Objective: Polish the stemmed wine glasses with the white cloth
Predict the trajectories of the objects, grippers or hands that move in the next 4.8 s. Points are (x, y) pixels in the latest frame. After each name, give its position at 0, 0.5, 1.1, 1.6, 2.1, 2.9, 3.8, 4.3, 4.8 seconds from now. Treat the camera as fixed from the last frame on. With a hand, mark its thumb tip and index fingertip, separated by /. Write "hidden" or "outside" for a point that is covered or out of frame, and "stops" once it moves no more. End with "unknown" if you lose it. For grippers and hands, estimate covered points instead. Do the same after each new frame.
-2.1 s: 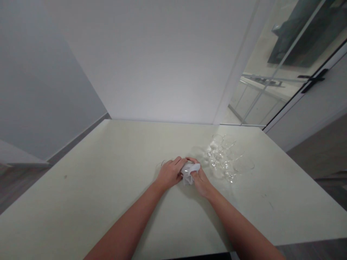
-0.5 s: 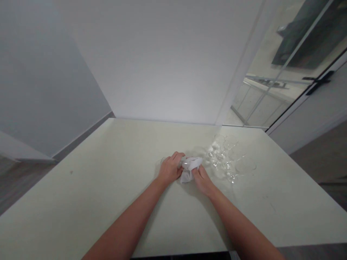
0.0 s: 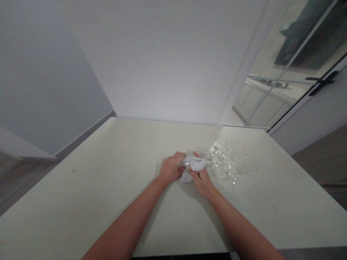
white cloth: (194, 168) (194, 169) (193, 171) (193, 170) (199, 169) (197, 170) (205, 168) (188, 168) (193, 174)
clear stemmed wine glass: (185, 162) (186, 165) (186, 167) (185, 164) (184, 161) (187, 166) (176, 153) (181, 157) (193, 161)
left hand: (182, 167)/(186, 157) (183, 170)/(188, 160) (182, 169)/(187, 159) (183, 167)/(186, 158) (183, 162)/(183, 156) (183, 167)/(188, 160) (186, 159)/(176, 151) (185, 156)/(186, 154) (191, 167)/(193, 159)
right hand: (190, 170)/(190, 158) (186, 172)/(192, 155) (191, 168)/(189, 158) (200, 162)/(195, 154) (206, 158)/(203, 155) (191, 175)/(194, 152) (214, 160)/(204, 156) (188, 175)/(185, 166) (187, 176)/(188, 162)

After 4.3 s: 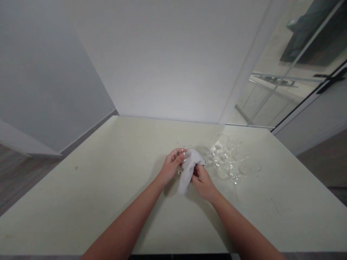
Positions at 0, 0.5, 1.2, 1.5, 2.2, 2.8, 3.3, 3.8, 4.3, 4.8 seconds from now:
white cloth: (189, 167) (194, 173) (195, 171) (198, 171) (193, 172) (200, 166) (198, 166) (198, 171) (197, 169) (199, 166)
clear stemmed wine glass: (182, 156) (194, 160) (194, 160) (196, 161) (197, 162) (192, 158) (199, 158) (194, 161) (200, 158) (194, 160)
left hand: (186, 154)/(187, 153) (192, 165)/(194, 158) (190, 166)/(191, 157) (189, 162)/(193, 161) (190, 162)/(195, 159) (191, 167)/(189, 152) (190, 166)/(196, 154) (194, 174)/(198, 156) (193, 173)/(195, 156) (198, 174)/(191, 153)
right hand: (189, 174)/(186, 165) (188, 174)/(189, 161) (188, 175)/(189, 165) (191, 175)/(188, 172) (189, 173)/(191, 163) (194, 167)/(193, 162) (195, 168)/(194, 163) (195, 169)/(194, 163) (191, 170)/(191, 163) (191, 172)/(188, 164)

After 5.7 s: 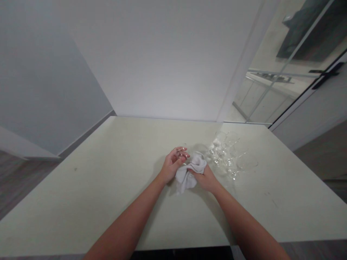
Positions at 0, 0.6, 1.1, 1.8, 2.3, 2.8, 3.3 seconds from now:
white cloth: (190, 171) (190, 171) (191, 165) (197, 164) (201, 163) (201, 162) (198, 161)
clear stemmed wine glass: (186, 155) (186, 156) (182, 153) (196, 156) (197, 155) (200, 155) (193, 154)
left hand: (185, 158)/(185, 150) (185, 158)/(185, 151) (180, 151)/(179, 147) (191, 160)/(192, 154) (190, 159)/(192, 156) (189, 160)/(194, 156) (190, 160)/(189, 151)
right hand: (189, 169)/(187, 166) (188, 169)/(186, 166) (191, 165)/(190, 161) (189, 167)/(189, 160) (189, 168)/(190, 162) (192, 165)/(193, 160) (192, 164)/(189, 159)

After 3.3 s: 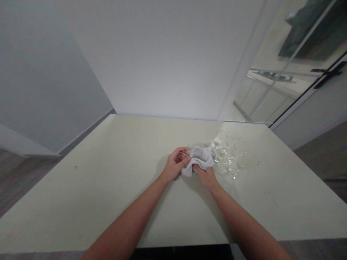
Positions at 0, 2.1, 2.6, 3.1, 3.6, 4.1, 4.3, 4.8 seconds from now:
clear stemmed wine glass: (194, 153) hidden (224, 164) stops

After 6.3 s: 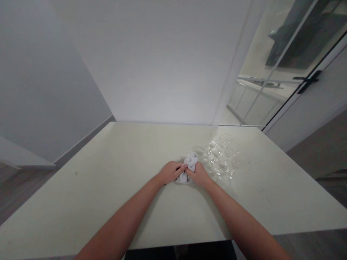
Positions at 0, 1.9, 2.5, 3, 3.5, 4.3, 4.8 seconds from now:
clear stemmed wine glass: (220, 165) (182, 149) (132, 142) (135, 143) stops
clear stemmed wine glass: hidden (216, 157) (216, 157) (221, 154) (174, 153) (121, 158) (121, 158)
left hand: (187, 166)/(183, 174) (182, 148)/(179, 146) (134, 138)/(129, 136) (222, 160)/(224, 149) (178, 155)/(174, 153) (193, 164)/(189, 148) (214, 147)/(212, 145)

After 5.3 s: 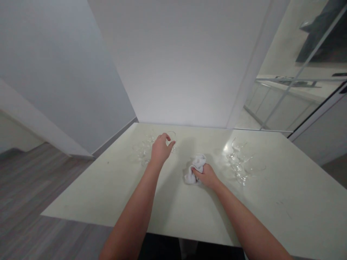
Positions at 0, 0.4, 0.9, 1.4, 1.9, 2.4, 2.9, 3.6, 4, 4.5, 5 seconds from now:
clear stemmed wine glass: (253, 168) (253, 168) (253, 166) (195, 147) (160, 151) stops
clear stemmed wine glass: (239, 157) (239, 157) (239, 157) (239, 157) (239, 157) (240, 156) (223, 141) (185, 133) stops
clear stemmed wine glass: (237, 146) (237, 146) (237, 146) (237, 146) (237, 146) (237, 146) (237, 146) (237, 146) (237, 146) (236, 144) (194, 142)
left hand: (174, 142)/(170, 141) (177, 142)/(173, 134) (258, 179)/(258, 168) (205, 155)/(204, 155) (167, 156)/(165, 153) (247, 166)/(249, 150) (225, 145)/(225, 144) (186, 135)/(187, 132) (190, 135)/(188, 128) (238, 149)/(236, 144) (194, 143)/(191, 142)

